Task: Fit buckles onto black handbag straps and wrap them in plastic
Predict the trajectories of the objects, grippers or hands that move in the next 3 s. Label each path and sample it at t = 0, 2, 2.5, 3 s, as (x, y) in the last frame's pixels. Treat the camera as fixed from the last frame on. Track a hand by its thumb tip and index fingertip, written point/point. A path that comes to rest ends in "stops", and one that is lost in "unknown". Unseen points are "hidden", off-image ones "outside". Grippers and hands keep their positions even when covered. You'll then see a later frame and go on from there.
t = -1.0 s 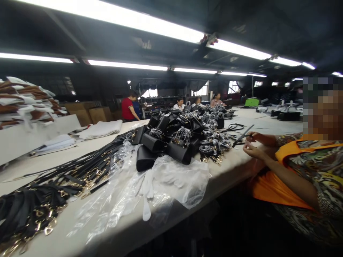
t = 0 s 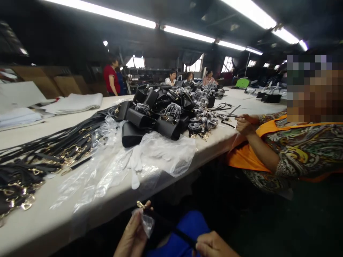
black strap with gold clasps: (170, 226) hidden hidden (175, 210)
clear plastic sleeve: (146, 223) hidden hidden (157, 224)

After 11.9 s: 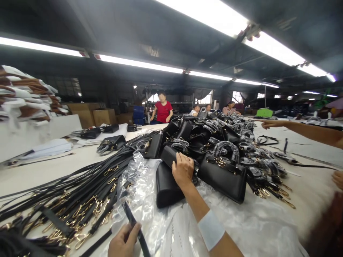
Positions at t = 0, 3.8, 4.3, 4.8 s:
black strap with gold clasps: (141, 238) hidden (146, 254) outside
right hand: (174, 162)/(177, 153) (180, 157)/(181, 154) stops

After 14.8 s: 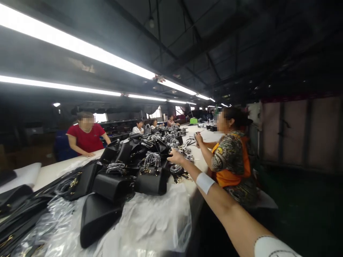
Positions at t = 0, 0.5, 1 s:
right hand: (166, 163)/(166, 149) (186, 166)/(186, 156) (195, 221)/(187, 213)

